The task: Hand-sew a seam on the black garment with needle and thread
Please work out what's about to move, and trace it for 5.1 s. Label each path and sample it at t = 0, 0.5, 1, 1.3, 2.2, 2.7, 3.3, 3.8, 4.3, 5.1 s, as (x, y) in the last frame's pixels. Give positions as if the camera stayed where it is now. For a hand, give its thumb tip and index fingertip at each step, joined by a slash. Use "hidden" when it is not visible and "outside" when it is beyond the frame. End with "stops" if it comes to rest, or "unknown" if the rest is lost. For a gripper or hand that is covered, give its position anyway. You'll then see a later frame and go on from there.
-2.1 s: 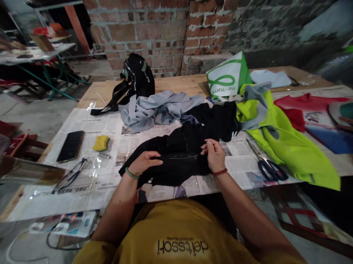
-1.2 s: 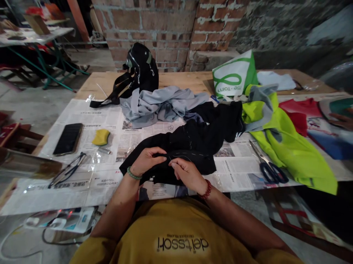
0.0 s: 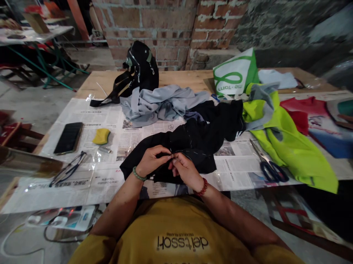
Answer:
sewing needle with thread: (172, 153) (174, 150) (178, 148) (180, 151) (180, 151) (180, 154) (181, 154) (183, 151) (177, 155) (187, 147)
left hand: (170, 157)/(171, 155) (172, 157)/(175, 157) (173, 157)/(178, 157) (174, 158)/(179, 157) (178, 160)/(181, 161) (178, 161)/(182, 162) (178, 160)/(178, 160) (177, 158)/(177, 158) (175, 156)/(177, 156) (178, 158)/(175, 160)
right hand: (172, 159)/(170, 160) (176, 158)/(177, 158) (187, 146)/(183, 140) (183, 156)/(182, 147) (182, 154)/(182, 147) (181, 157)/(180, 153) (182, 149)/(184, 152) (183, 144)/(184, 146) (180, 154)/(181, 153) (192, 136)/(194, 138)

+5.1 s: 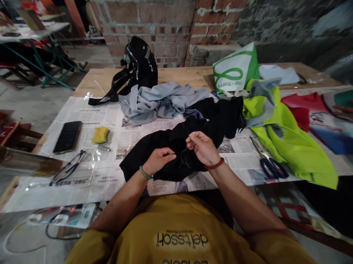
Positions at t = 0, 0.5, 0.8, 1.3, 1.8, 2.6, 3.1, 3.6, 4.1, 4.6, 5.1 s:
sewing needle with thread: (187, 144) (200, 118) (211, 109) (196, 125) (174, 145) (178, 151) (178, 150) (175, 150) (180, 138) (202, 140) hidden
left hand: (177, 156)/(174, 158) (175, 154)/(172, 155) (174, 153)/(172, 155) (172, 154)/(170, 151) (171, 153)/(170, 152) (176, 158)/(178, 158) (174, 155)/(177, 155) (175, 156)/(177, 157) (167, 147)/(167, 147) (167, 145)/(165, 145) (168, 147)/(164, 144)
right hand: (192, 133)/(193, 136) (210, 107)/(209, 110) (224, 95)/(222, 97) (198, 118)/(196, 117) (180, 145)/(173, 147) (177, 146)/(178, 146) (178, 140)/(181, 145) (172, 143)/(176, 147) (185, 141)/(178, 138) (204, 145)/(200, 140) (207, 145)/(201, 141)

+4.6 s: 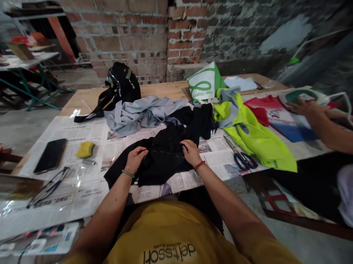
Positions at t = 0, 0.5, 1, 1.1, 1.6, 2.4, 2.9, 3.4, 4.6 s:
black garment: (162, 153) (163, 155) (165, 155) (166, 153) (165, 154) (162, 161) (156, 164) stops
sewing needle with thread: (181, 144) hidden hidden hidden hidden (198, 159) (168, 199) (151, 191) (151, 191)
left hand: (148, 151)/(147, 151) (150, 153)/(147, 151) (150, 153)/(148, 152) (149, 154)/(148, 152) (150, 156)/(148, 155) (154, 189)/(153, 187) (151, 189)/(151, 188) (152, 189)/(152, 188) (151, 188)/(151, 186)
right hand: (183, 147)/(179, 144) (185, 147)/(180, 145) (185, 148)/(180, 145) (185, 148)/(180, 145) (185, 147)/(180, 146) (208, 152)/(203, 151) (168, 203)/(171, 208) (152, 196)/(151, 193) (155, 192)/(151, 193)

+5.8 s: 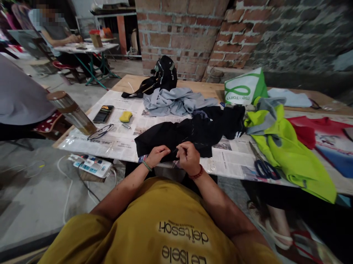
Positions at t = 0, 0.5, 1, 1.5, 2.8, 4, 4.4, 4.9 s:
sewing needle with thread: (178, 149) (185, 137) (204, 119) (190, 142) (175, 163) (171, 157) stops
left hand: (170, 151)/(169, 154) (170, 151)/(169, 154) (170, 151)/(169, 153) (172, 153)/(171, 154) (169, 157)/(170, 151) (168, 156)/(170, 149) (168, 156)/(168, 147) (168, 155)/(170, 155)
right hand: (179, 147)/(178, 147) (195, 128)/(194, 129) (217, 109)/(215, 112) (192, 136)/(192, 139) (177, 165)/(174, 167) (173, 161)/(170, 161) stops

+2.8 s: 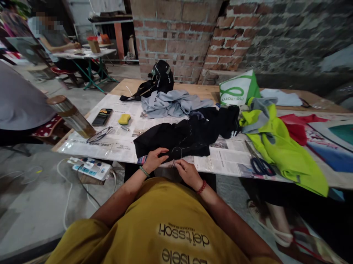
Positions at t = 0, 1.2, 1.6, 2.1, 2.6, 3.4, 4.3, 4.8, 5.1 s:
sewing needle with thread: (174, 163) (169, 157) (169, 157) (169, 156) (169, 156) (169, 156) (169, 154) (179, 157) (177, 140)
right hand: (176, 164)/(173, 166) (172, 160)/(169, 161) (171, 159)/(168, 161) (171, 158)/(168, 160) (170, 158)/(168, 160) (170, 158)/(168, 160) (171, 159)/(170, 155) (181, 156)/(181, 154) (179, 141)/(177, 140)

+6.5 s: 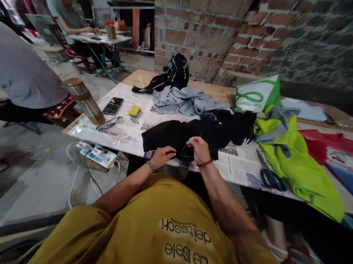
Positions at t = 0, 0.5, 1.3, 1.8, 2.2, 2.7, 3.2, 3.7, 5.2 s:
sewing needle with thread: (187, 144) (193, 139) (219, 132) (182, 144) (178, 149) (178, 150) (177, 150) (178, 150) (178, 164)
right hand: (188, 139)/(190, 141) (203, 128)/(204, 131) (232, 125)/(233, 127) (186, 145)/(181, 145) (183, 148)/(178, 150) (180, 147)/(180, 143) (178, 144)/(179, 148) (177, 145)/(179, 150) (181, 168)/(177, 167)

